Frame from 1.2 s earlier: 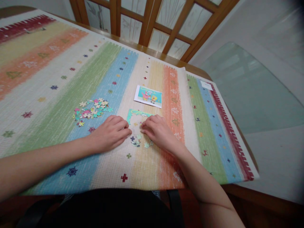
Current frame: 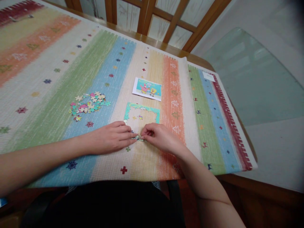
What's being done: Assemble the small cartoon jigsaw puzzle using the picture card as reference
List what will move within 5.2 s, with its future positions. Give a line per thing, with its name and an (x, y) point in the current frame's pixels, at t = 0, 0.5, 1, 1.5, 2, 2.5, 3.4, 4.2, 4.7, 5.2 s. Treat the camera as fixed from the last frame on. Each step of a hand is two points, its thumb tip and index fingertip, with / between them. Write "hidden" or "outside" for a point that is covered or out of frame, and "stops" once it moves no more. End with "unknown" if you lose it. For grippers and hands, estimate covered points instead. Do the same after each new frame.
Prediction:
pale green puzzle piece: (146, 138) (146, 138) (146, 138) (146, 138) (146, 138) (154, 135) (151, 134) (152, 135) (150, 137) (133, 131)
left hand: (127, 142)/(137, 143) (128, 144)/(138, 141) (128, 147)/(138, 143) (131, 153)/(140, 140) (133, 152)/(142, 140) (129, 142)/(140, 138) (124, 126)/(132, 123) (132, 135)/(134, 130) (133, 134)/(134, 129) (132, 130)/(131, 130)
right hand: (144, 136)/(143, 138) (143, 136)/(143, 139) (157, 130)/(154, 131) (151, 142)/(147, 137) (154, 144)/(149, 139) (157, 140)/(153, 139) (169, 135)/(167, 133) (154, 138)/(151, 134) (151, 136)/(153, 138) (133, 131)/(135, 133)

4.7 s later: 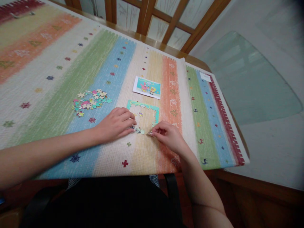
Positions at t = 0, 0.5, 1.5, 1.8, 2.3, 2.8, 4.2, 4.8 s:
pale green puzzle piece: (150, 134) (134, 128) (166, 130) stops
left hand: (135, 130)/(135, 126) (133, 126)/(132, 126) (130, 130)/(133, 130) stops
right hand: (151, 132)/(153, 134) (134, 127)/(136, 129) (137, 135)/(135, 134) (136, 136)/(134, 134) (137, 137)/(135, 135) (140, 129)/(138, 128) (146, 115)/(144, 113) (144, 117)/(144, 116)

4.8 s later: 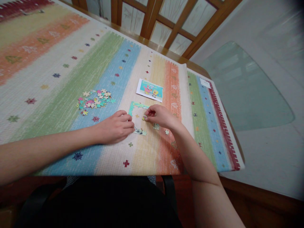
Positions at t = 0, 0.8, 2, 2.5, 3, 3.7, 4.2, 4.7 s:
yellow and white puzzle piece: (144, 118) (140, 120) (137, 126) (137, 126) (135, 126) (134, 123) (133, 123) hidden
pale green puzzle piece: (167, 132) (167, 132) (167, 132) (167, 132) (167, 132) (168, 134) (169, 134) (137, 129)
left hand: (131, 132)/(134, 132) (131, 132)/(134, 132) (135, 127)/(133, 127) (136, 126)/(133, 128) (133, 126)/(132, 128) (133, 123)/(132, 124) (133, 123)/(131, 124) (129, 129)/(123, 129)
right hand: (146, 119)/(146, 117) (142, 121)/(141, 122) (140, 127)/(139, 127) (137, 129)/(137, 130) (171, 130)/(168, 127) (168, 134)/(169, 133) (169, 134)/(169, 131) (140, 128)/(135, 129)

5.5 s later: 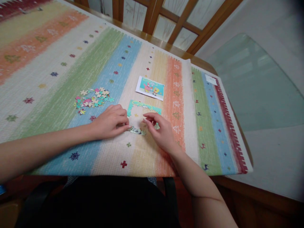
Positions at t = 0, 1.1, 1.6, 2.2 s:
pale green puzzle piece: (144, 118) (121, 131) (120, 131) (121, 128)
left hand: (131, 127)/(126, 128) (121, 128)/(114, 131) (121, 129)/(114, 129) (126, 132)/(122, 128)
right hand: (147, 122)/(143, 118) (129, 140)/(125, 136) (134, 135)/(131, 134) (136, 135)/(135, 128)

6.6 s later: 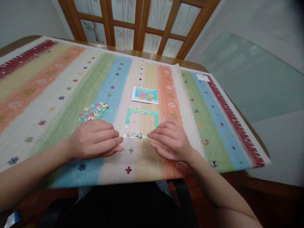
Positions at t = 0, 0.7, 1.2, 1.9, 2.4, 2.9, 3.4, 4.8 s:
left hand: (115, 148)/(118, 145) (123, 159)/(130, 141) (128, 159)/(133, 140) (128, 155)/(137, 140) (129, 156)/(137, 139) (128, 156)/(137, 140) (127, 154)/(138, 146) (101, 100)/(99, 103)
right hand: (153, 143)/(147, 137) (139, 156)/(134, 140) (143, 150)/(139, 137) (143, 149)/(139, 136) (144, 148)/(138, 136) (144, 148)/(138, 136) (154, 141)/(146, 131) (172, 130)/(169, 124)

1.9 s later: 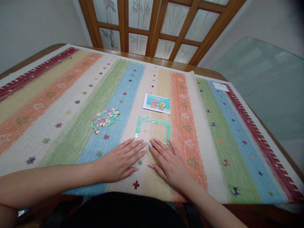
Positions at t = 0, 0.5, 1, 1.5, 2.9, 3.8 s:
left hand: (136, 167)/(147, 152) (137, 169)/(147, 152) (136, 169)/(146, 152) (135, 167)/(147, 159) (113, 107)/(111, 108) (113, 117)/(109, 110)
right hand: (153, 162)/(149, 148) (154, 162)/(148, 148) (154, 162)/(148, 148) (165, 156)/(157, 145) (187, 146)/(183, 140) (187, 146)/(184, 140)

